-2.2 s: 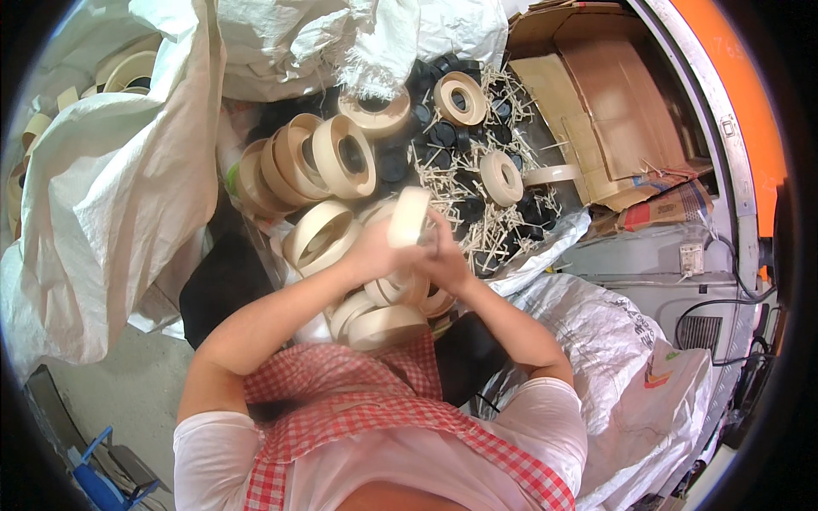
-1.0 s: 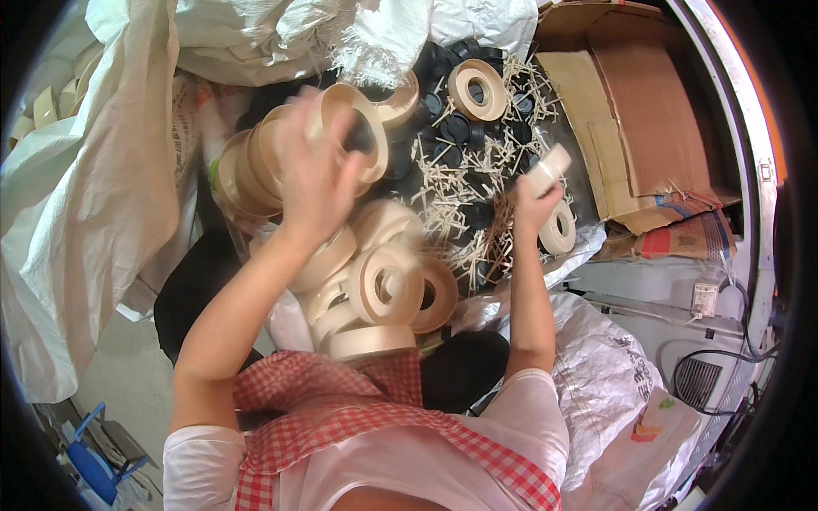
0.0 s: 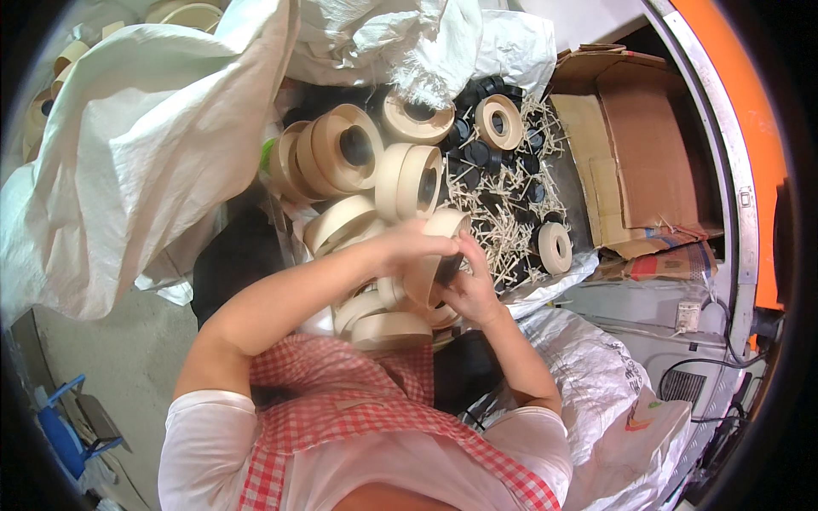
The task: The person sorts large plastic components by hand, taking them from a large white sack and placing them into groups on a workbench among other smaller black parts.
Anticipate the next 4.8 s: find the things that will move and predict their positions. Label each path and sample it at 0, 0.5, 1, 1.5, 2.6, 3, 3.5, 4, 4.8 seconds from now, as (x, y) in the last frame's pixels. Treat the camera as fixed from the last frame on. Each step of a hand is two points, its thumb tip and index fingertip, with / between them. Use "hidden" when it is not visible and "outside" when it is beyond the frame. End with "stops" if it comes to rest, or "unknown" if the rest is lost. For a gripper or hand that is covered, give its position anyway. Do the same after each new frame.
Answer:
beige plastic ring: (436, 255) (452, 235) (454, 244) (470, 201) hidden hidden hidden hidden hidden
beige plastic ring: (339, 221) (339, 221) (339, 221) (339, 221) (338, 248) (337, 266) (357, 227) (395, 169) (438, 191)
black round cap: (449, 267) (457, 268) (465, 270) hidden hidden hidden hidden hidden hidden
left hand: (457, 251)/(462, 236) (457, 280)/(461, 242) (448, 291)/(458, 248) (326, 150)/(284, 140) unknown
right hand: (446, 273)/(449, 259) (451, 260)/(463, 239) (446, 266)/(462, 233) (480, 194)/(471, 187) outside (439, 243)/(447, 228) (485, 240)/(488, 238) (479, 234)/(481, 228) (443, 195)/(434, 178)

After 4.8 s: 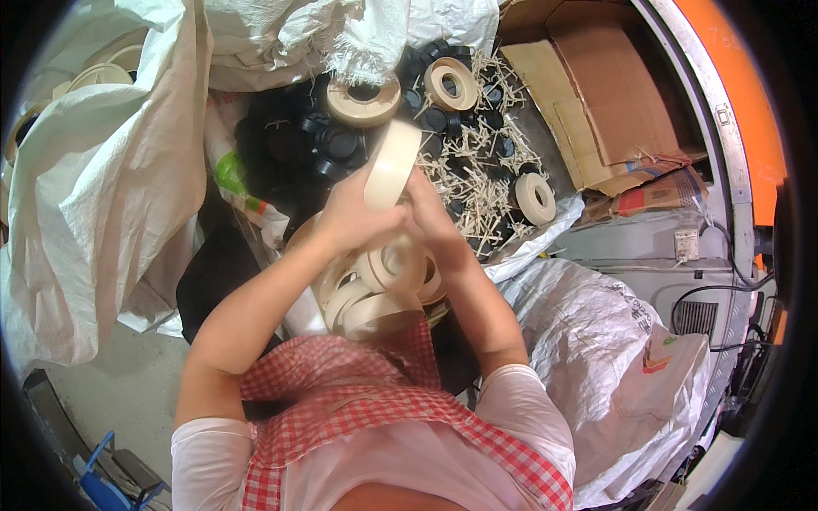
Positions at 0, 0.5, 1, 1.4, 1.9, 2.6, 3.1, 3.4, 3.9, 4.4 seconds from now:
beige plastic ring: (392, 166) (389, 179) (390, 181) (390, 182) (379, 215) (376, 168) (330, 174) stops
beige plastic ring: hidden hidden hidden hidden hidden hidden (327, 237) (361, 229) (408, 197) (371, 231)
left hand: (404, 204)/(398, 171) (403, 207)/(401, 184) (406, 207)/(408, 190) (406, 214)/(402, 188) (398, 203)/(399, 198) (390, 196)/(382, 171) (352, 259)/(330, 230) (367, 250)/(354, 223) (398, 229)/(401, 177) (393, 226)/(401, 201)
right hand: (401, 169)/(390, 155) (395, 215)/(392, 179) (394, 224)/(394, 188) (391, 213)/(390, 179) (393, 237)/(377, 205) (397, 211)/(385, 185) (437, 225)/(442, 215) (444, 226)/(452, 226) (429, 215)/(419, 195) (389, 249)/(379, 224)

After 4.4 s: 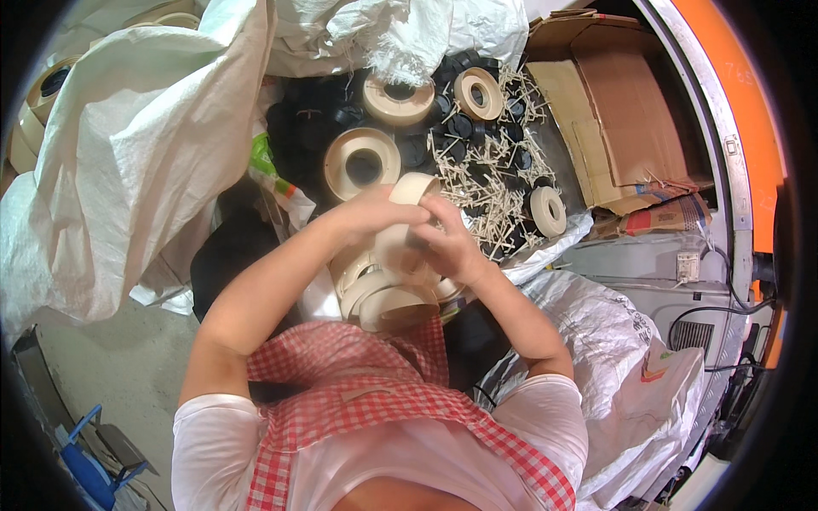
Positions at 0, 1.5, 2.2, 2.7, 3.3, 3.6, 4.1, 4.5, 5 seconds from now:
beige plastic ring: (408, 221) (416, 193) (418, 196) (433, 188) (416, 187) (406, 218) (401, 211) (414, 190) (416, 187)
left hand: (427, 218)/(434, 198) (428, 224)/(430, 201) (428, 223)/(426, 202) (436, 224)/(438, 187) (422, 220)/(423, 183) (419, 207)/(421, 196) (419, 198)/(418, 191) (425, 222)/(421, 188) (422, 222)/(425, 179)
right hand: (417, 242)/(413, 216) (412, 236)/(412, 195) (415, 230)/(419, 199) (421, 227)/(419, 185) (417, 222)/(413, 193) (417, 240)/(411, 225) (412, 221)/(418, 191) (415, 220)/(413, 197) (409, 227)/(402, 200)

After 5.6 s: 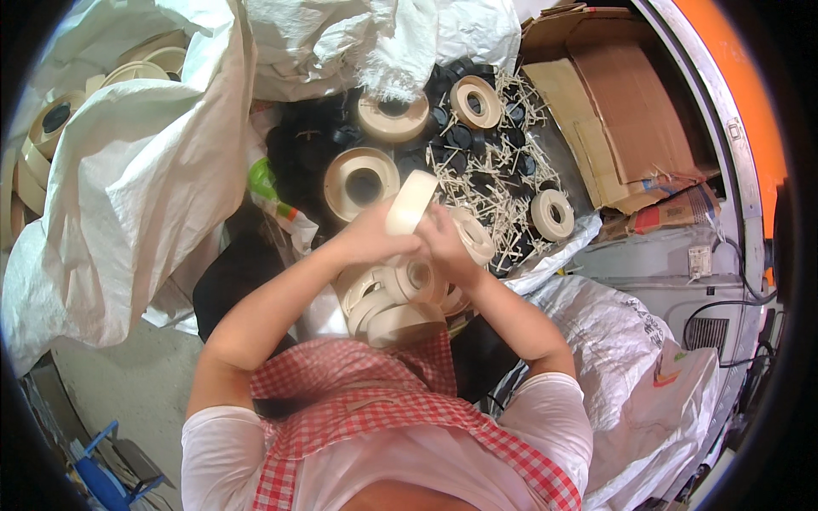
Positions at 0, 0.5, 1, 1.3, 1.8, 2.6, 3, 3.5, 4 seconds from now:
beige plastic ring: (412, 204) (406, 206) (371, 202) (359, 189) stops
beige plastic ring: (469, 235) (469, 235) (473, 218) (433, 201) (413, 206) (419, 203) (363, 208) stops
beige plastic ring: hidden hidden hidden hidden hidden hidden (470, 220) (470, 220) (451, 215)
black round cap: hidden hidden hidden hidden hidden (438, 205) (363, 208) stops
black round cap: hidden hidden hidden hidden hidden hidden (461, 208) (447, 234) (484, 241)
left hand: (419, 241)/(421, 200) (410, 239)/(407, 200) (382, 197)/(371, 168) (410, 208)/(408, 191) (407, 214)/(402, 191) (424, 231)/(420, 193) (427, 221)/(418, 195) (424, 249)/(426, 231) (468, 260)/(457, 197)
right hand: (406, 241)/(406, 211) (403, 256)/(400, 222) (477, 219)/(478, 208) (483, 218)/(482, 219) (486, 249)/(487, 250) (428, 224)/(442, 214) (462, 210)/(473, 212) (439, 229)/(439, 227) (517, 240)/(484, 215)

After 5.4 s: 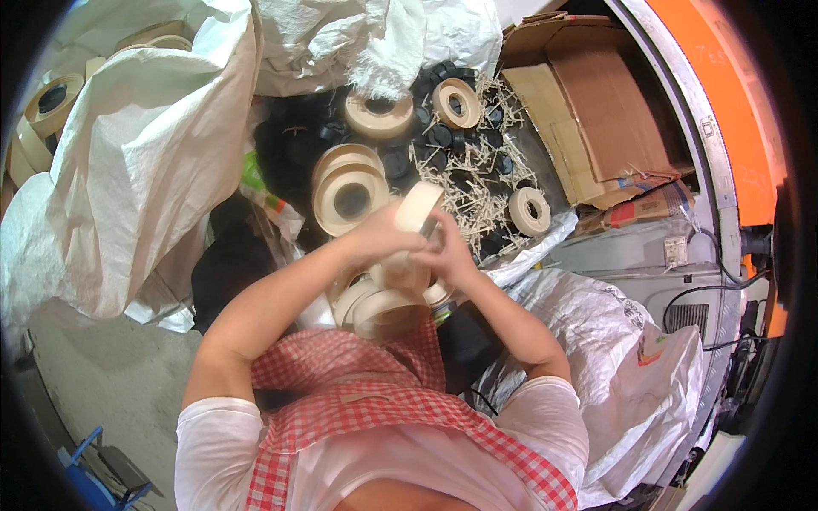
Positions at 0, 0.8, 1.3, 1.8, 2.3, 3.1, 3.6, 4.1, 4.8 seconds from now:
beige plastic ring: (417, 212) (407, 224) (401, 237) (412, 210) (354, 192) (345, 206) stops
beige plastic ring: (390, 313) (390, 313) (390, 313) (390, 313) (382, 314) (409, 232) (423, 218) (413, 200) (414, 221)
black round cap: (431, 227) hidden hidden hidden (357, 195) (343, 217) stops
black round cap: hidden hidden hidden hidden hidden hidden hidden (481, 227) (431, 240)
left hand: (424, 235)/(431, 216) (423, 235)/(432, 211) (421, 229)/(423, 212) (419, 239)/(416, 200) (346, 177)/(327, 145) (408, 225)/(409, 205) (426, 228)/(421, 200) (423, 226)/(420, 210) (425, 248)/(430, 227)
right hand: (415, 244)/(420, 217) (405, 261)/(407, 216) (403, 255)/(403, 232) (411, 240)/(402, 218) (393, 310)/(392, 290) (462, 257)/(474, 253) (460, 250)/(476, 252) (495, 222)/(497, 214) (414, 250)/(423, 219)

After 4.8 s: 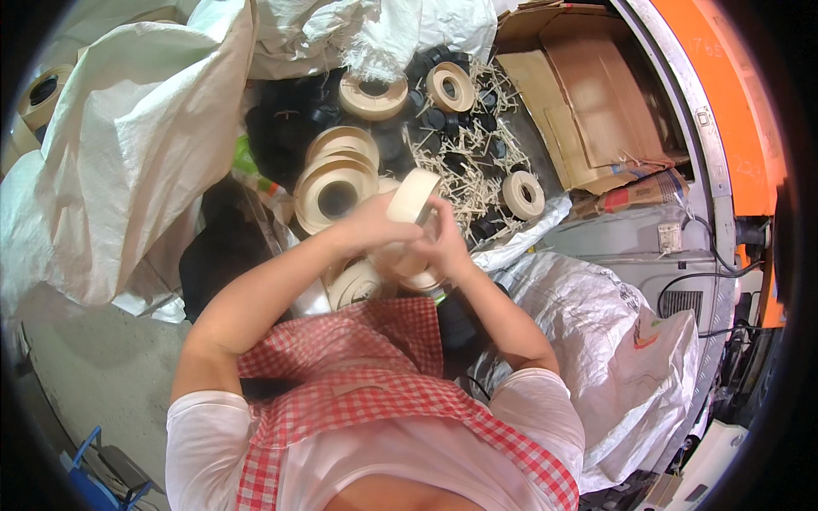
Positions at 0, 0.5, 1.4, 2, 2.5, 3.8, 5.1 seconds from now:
beige plastic ring: (412, 201) (407, 194) (340, 197) stops
beige plastic ring: hidden hidden (407, 179) (410, 182) (408, 189) (331, 218) (331, 218)
beige plastic ring: (422, 268) (422, 268) (422, 268) (422, 268) (422, 268) (402, 220) (417, 208)
black round cap: (428, 220) (397, 213) (344, 202) (344, 202) (344, 202) hidden hidden
black round cap: hidden hidden hidden (467, 206) hidden (334, 220) (334, 220)
left hand: (422, 228)/(427, 207) (411, 227)/(409, 199) (411, 200)/(408, 190) (420, 211)/(413, 190) (420, 223)/(420, 201) (427, 231)/(418, 201) (430, 240)/(430, 206)
right hand: (411, 231)/(419, 200) (407, 225)/(412, 191) (459, 213)/(461, 215) (454, 221)/(464, 221) (405, 233)/(412, 205) (425, 261)/(429, 213) (413, 244)/(417, 223)

